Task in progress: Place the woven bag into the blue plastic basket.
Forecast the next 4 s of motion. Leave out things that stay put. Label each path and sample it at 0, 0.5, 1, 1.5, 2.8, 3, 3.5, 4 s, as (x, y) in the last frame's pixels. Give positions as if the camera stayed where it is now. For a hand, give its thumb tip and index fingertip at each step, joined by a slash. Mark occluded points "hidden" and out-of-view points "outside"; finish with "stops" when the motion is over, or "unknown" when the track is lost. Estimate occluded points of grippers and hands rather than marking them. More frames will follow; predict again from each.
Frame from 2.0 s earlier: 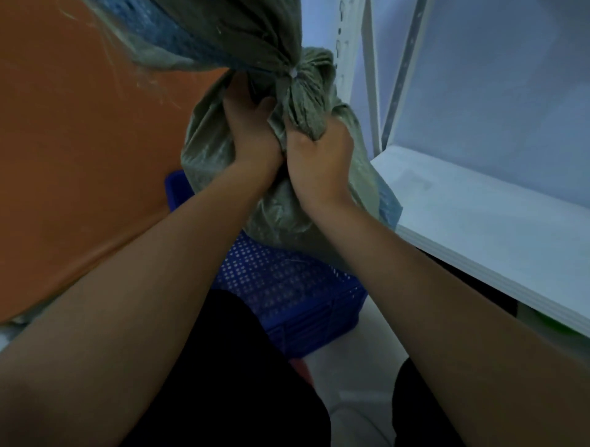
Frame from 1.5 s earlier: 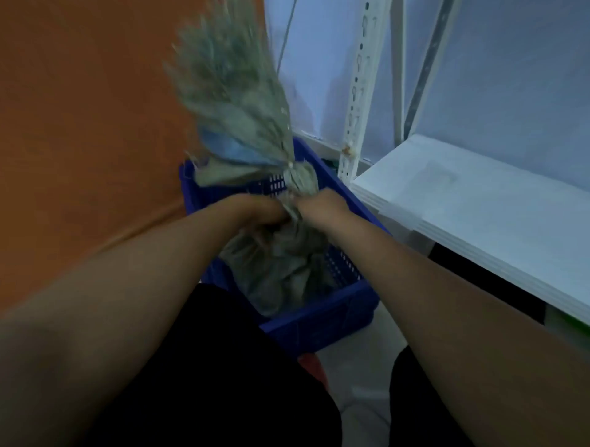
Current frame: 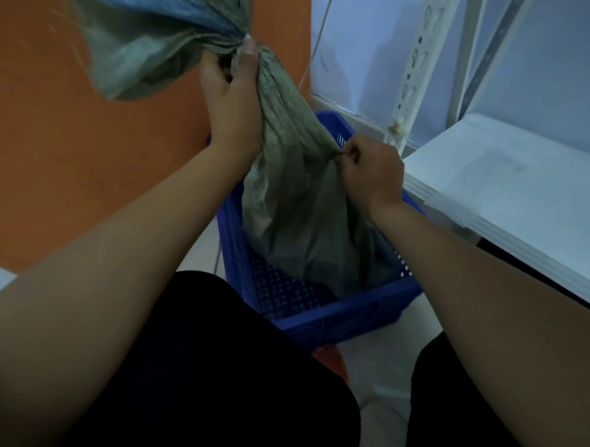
green woven bag with blue stripe: (295, 175) (310, 225) (327, 227) (322, 248) (311, 252) stops
left hand: (249, 54)/(246, 53) (325, 175)/(319, 176) (322, 243)/(326, 209) (306, 170)/(304, 170) (287, 195)/(270, 201) (283, 232)/(270, 218) (305, 239)/(298, 203) (310, 223)/(305, 190)
right hand: (347, 150)/(347, 159) (350, 187)/(357, 202) (348, 137)/(352, 133) (356, 175)/(360, 189) (327, 222)/(338, 217) (319, 259)/(333, 240) (325, 250)/(330, 220) (313, 247)/(318, 213)

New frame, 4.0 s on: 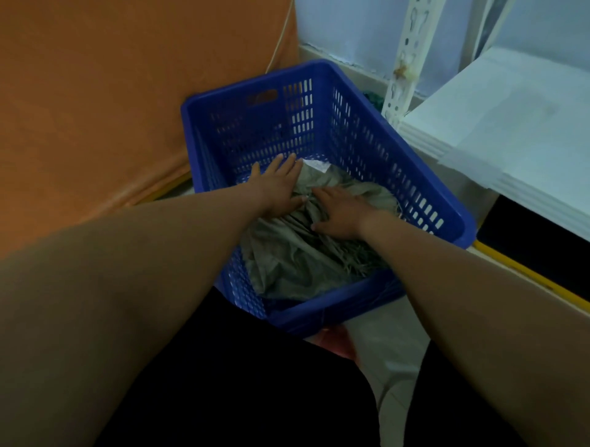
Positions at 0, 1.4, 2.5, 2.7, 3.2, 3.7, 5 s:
left hand: (306, 198)/(298, 159) (346, 142)/(346, 113) (318, 156)/(315, 142) (313, 138)/(308, 118) (307, 225)/(302, 213) (302, 240)/(304, 191) (281, 241)/(279, 225)
right hand: (312, 224)/(315, 184) (386, 116)/(380, 102) (330, 179)/(330, 174) (339, 169)/(344, 151) (323, 217)/(326, 217) (323, 212)/(331, 209) (324, 241)/(330, 230)

